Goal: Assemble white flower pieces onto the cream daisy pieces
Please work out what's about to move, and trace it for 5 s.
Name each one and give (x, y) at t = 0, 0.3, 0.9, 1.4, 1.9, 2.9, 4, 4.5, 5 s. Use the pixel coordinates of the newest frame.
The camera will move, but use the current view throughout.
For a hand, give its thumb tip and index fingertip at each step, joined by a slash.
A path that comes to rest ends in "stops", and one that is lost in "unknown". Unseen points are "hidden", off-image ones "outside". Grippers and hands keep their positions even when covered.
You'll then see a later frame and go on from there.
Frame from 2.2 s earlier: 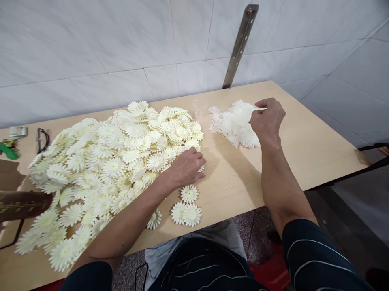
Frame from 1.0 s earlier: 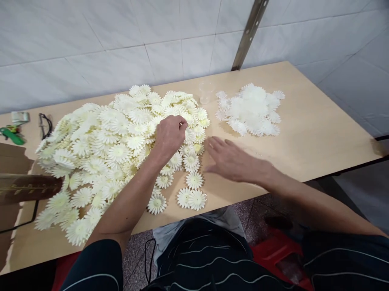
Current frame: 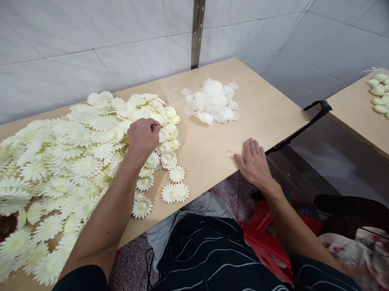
cream daisy piece: (161, 132) (162, 129) (158, 126) (160, 122) (162, 127) (164, 127) (162, 122) (159, 120) (155, 116)
left hand: (157, 127)/(161, 128) (157, 128)/(162, 127) (156, 125)/(159, 125) (155, 121)/(157, 125) (158, 120)/(158, 127) (162, 117)/(160, 131) (162, 121)/(159, 125) (157, 112)/(153, 123) (157, 110)/(150, 123)
right hand: (234, 154)/(242, 139) (245, 169)/(252, 162) (222, 131)/(222, 126) (153, 126)/(160, 126) (150, 125)/(168, 131) (155, 120)/(175, 130) (155, 125)/(172, 131) (159, 122)/(163, 122) (160, 118)/(163, 116)

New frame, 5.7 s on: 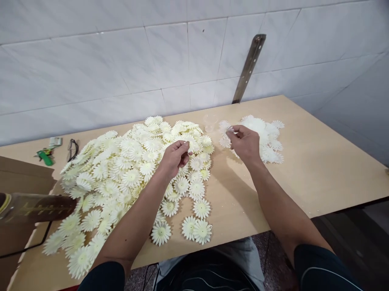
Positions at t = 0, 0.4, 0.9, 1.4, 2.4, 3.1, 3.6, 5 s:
cream daisy piece: (192, 146) (199, 155) (199, 152) (202, 152) (202, 156) (203, 155) (202, 155) (201, 153)
thin white flower piece: (230, 131) (265, 127) hidden hidden hidden hidden hidden hidden
left hand: (195, 141)/(184, 147) (203, 150)/(193, 152) (203, 148)/(193, 151) (205, 150)/(198, 153) (202, 153)/(200, 155) (202, 150)/(199, 154) (202, 147)/(196, 156) (200, 155)/(198, 156)
right hand: (227, 130)/(228, 132) (262, 125)/(257, 122) (200, 149)/(199, 155) (196, 151)/(208, 159) (192, 153)/(212, 161) (196, 150)/(207, 158) (195, 151)/(206, 158) (195, 154)/(200, 152)

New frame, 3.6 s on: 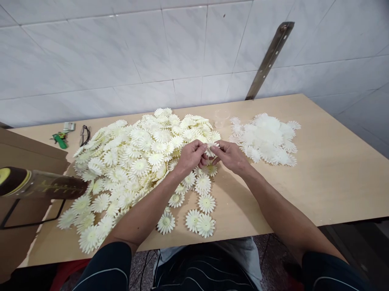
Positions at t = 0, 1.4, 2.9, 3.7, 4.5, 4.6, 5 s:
left hand: (212, 142)/(205, 151) (208, 150)/(207, 150) (218, 146)/(209, 151) (214, 144)/(207, 152) (215, 147)/(208, 148) (211, 147)/(206, 147) (210, 144)/(208, 148)
right hand: (206, 145)/(215, 154) (205, 148)/(209, 147) (213, 138)/(219, 151) (210, 138)/(220, 153) (210, 142)/(221, 154) unknown

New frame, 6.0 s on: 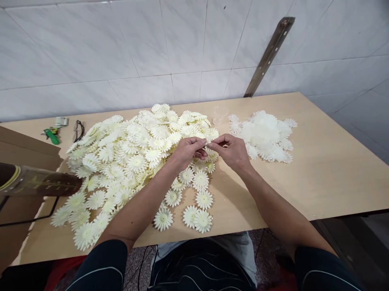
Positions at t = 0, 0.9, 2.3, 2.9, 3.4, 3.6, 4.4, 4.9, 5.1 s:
thin white flower piece: hidden hidden (214, 139) (227, 133) hidden hidden hidden hidden hidden
left hand: (213, 139)/(207, 146) (211, 138)/(207, 146) (204, 138)/(202, 143) (205, 139)/(201, 144) (207, 138)/(204, 145) (211, 137)/(205, 146) (212, 135)/(205, 145) (215, 138)/(208, 143) (216, 143)/(209, 142)
right hand: (205, 142)/(211, 145) (208, 139)/(211, 145) (218, 132)/(220, 140) (227, 129)/(229, 135) (230, 131)/(229, 129) (206, 145)/(207, 142) (208, 140)/(210, 146) (211, 140)/(212, 144) (212, 139)/(212, 144)

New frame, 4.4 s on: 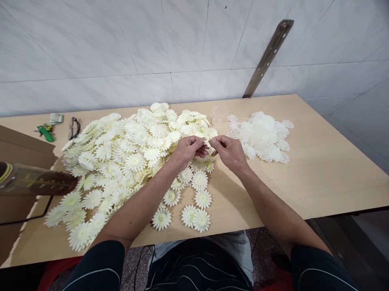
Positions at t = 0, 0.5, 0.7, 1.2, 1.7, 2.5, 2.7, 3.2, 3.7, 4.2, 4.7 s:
left hand: (212, 135)/(205, 145) (214, 138)/(208, 143) (216, 142)/(208, 142) (215, 140)/(209, 142) (212, 137)/(207, 141) (216, 143)/(208, 142) (214, 141)/(207, 142) (212, 139)/(206, 142) (212, 136)/(208, 145) (211, 140)/(207, 145) (213, 135)/(207, 144)
right hand: (208, 139)/(210, 145) (210, 139)/(211, 143) (212, 139)/(212, 144) (207, 142)/(213, 143) (211, 141)/(211, 141) (208, 140)/(212, 145) (210, 138)/(212, 145) (211, 139)/(212, 138) (206, 140)/(216, 150) (204, 142)/(213, 148) (209, 137)/(218, 151)

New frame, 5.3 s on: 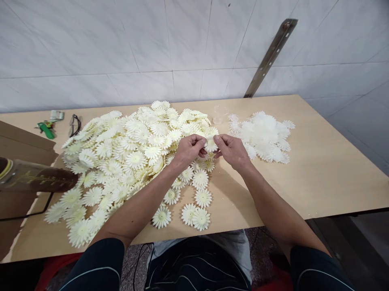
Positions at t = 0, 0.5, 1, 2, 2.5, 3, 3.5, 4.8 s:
left hand: (212, 138)/(207, 143) (211, 137)/(205, 142) (213, 136)/(205, 141) (202, 142)/(202, 139) (203, 142)/(202, 140) (210, 138)/(204, 138) (213, 136)/(205, 140) (213, 136)/(206, 141)
right hand: (211, 135)/(214, 145) (207, 142)/(207, 139) (208, 141)/(209, 144) (230, 127)/(229, 130) (250, 124)/(251, 122) (205, 143)/(206, 142) (208, 141)/(209, 146) (210, 139)/(210, 144)

